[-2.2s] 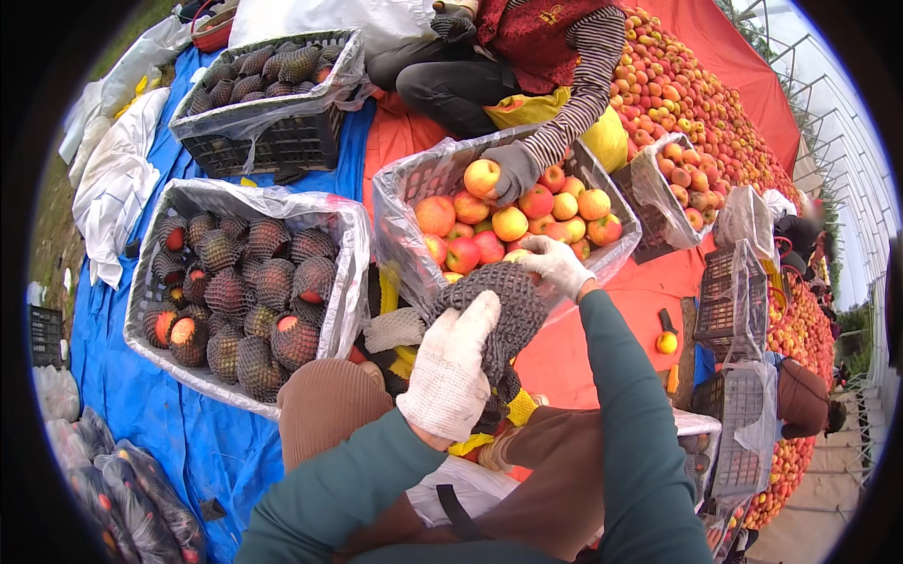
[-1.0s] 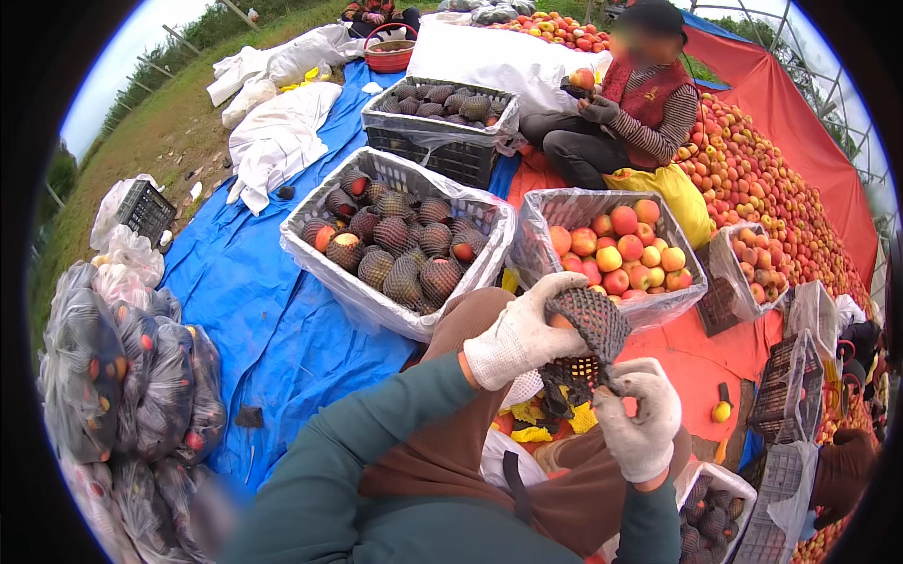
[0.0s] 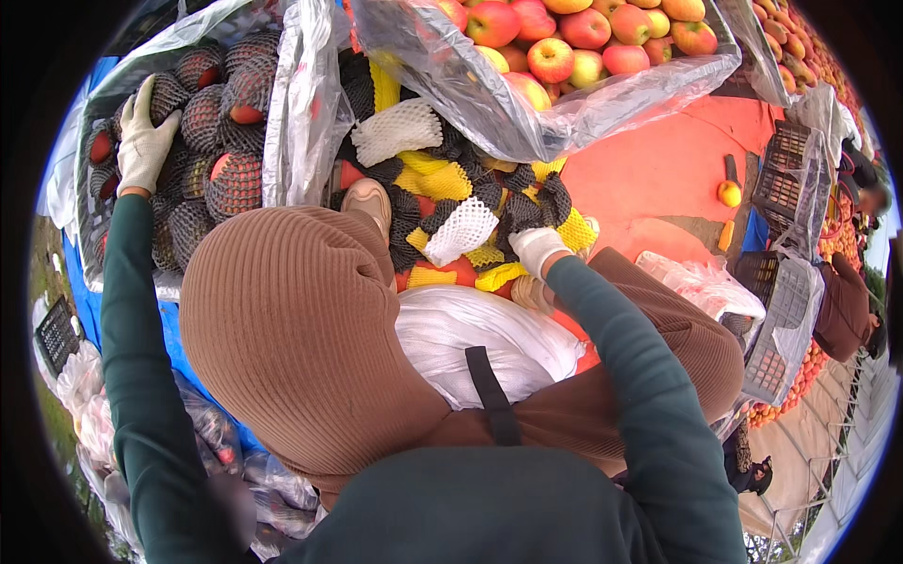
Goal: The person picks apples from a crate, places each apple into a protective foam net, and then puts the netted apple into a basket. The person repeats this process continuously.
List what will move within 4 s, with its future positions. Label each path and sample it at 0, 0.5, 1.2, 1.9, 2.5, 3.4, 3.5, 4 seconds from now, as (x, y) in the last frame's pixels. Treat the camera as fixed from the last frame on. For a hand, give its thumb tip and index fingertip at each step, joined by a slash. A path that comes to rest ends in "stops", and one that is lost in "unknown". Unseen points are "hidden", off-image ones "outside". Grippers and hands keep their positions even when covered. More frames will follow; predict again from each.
black foam net: (536, 209) (541, 180) (597, 188) (747, 227) (671, 262) (762, 365) (747, 317) (789, 392)
large red apple: hidden hidden hidden hidden (552, 105) (552, 105) (552, 105) (519, 86)
right hand: (524, 251)/(519, 245) (568, 182)/(574, 172) (539, 252)/(542, 247) (763, 288)/(752, 280) (733, 234)/(733, 168) (762, 219)/(742, 196) (647, 233)/(621, 194) (523, 90)/(524, 69)

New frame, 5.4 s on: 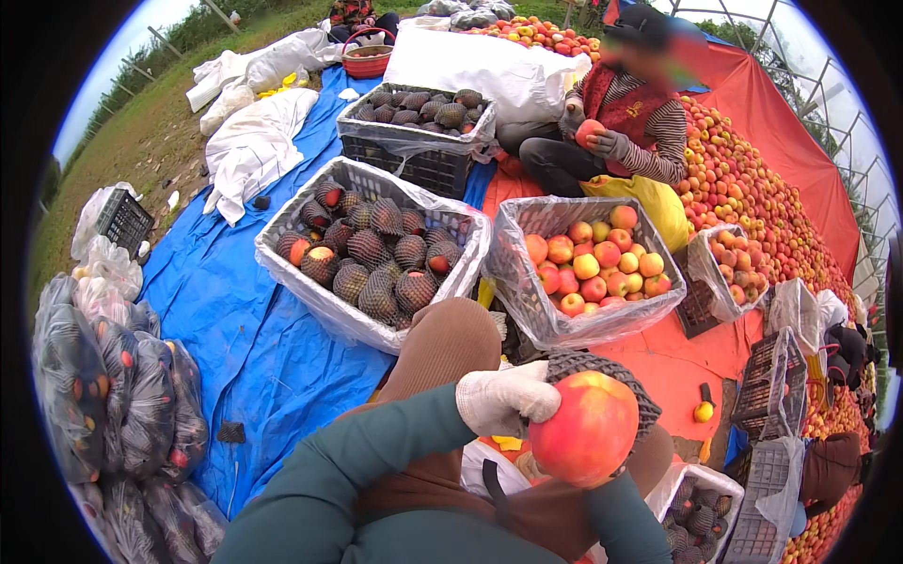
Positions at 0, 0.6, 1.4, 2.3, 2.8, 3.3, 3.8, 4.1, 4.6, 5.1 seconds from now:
black foam net: (610, 375) (487, 248) (422, 216) stops
large red apple: (583, 427) (479, 264) (422, 223) stops
torn black foam net: hidden hidden (454, 395) (451, 399) (561, 350) (605, 355) (609, 341) (614, 350) (537, 439) (537, 399)
left hand: (548, 405)/(598, 385) (486, 267)/(475, 220) (436, 213)/(437, 185) (500, 259)/(501, 243) (595, 290)/(602, 263) (613, 326)/(621, 320) (595, 284)/(618, 299) (610, 303)/(628, 312) (551, 421)/(563, 403) (547, 437)/(554, 427)
right hand: (543, 413)/(543, 380) (529, 377)/(541, 367) (538, 454)/(538, 456) (465, 413)/(461, 411) (582, 347)/(574, 344) (634, 340)/(623, 323) (648, 334)/(638, 331) (666, 316)/(655, 310) (596, 406)/(596, 403) (591, 368)/(595, 369)

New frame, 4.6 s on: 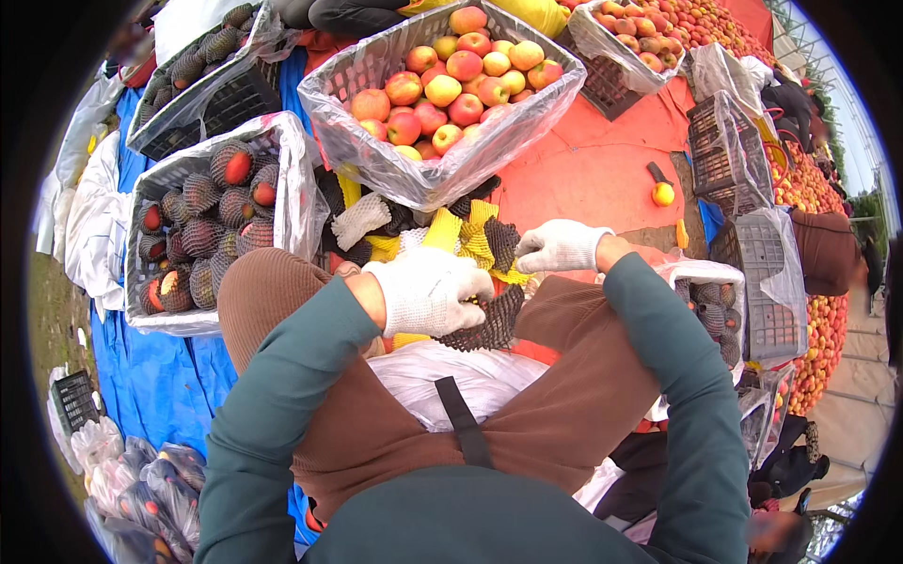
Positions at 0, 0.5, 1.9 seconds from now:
torn black foam net: (483, 321) (462, 269) (462, 269)
left hand: (473, 314)/(480, 280) (481, 333)/(485, 314) (498, 287)/(506, 261)
right hand: (531, 253)/(532, 246) (515, 197)/(520, 195) (374, 261)/(380, 250)

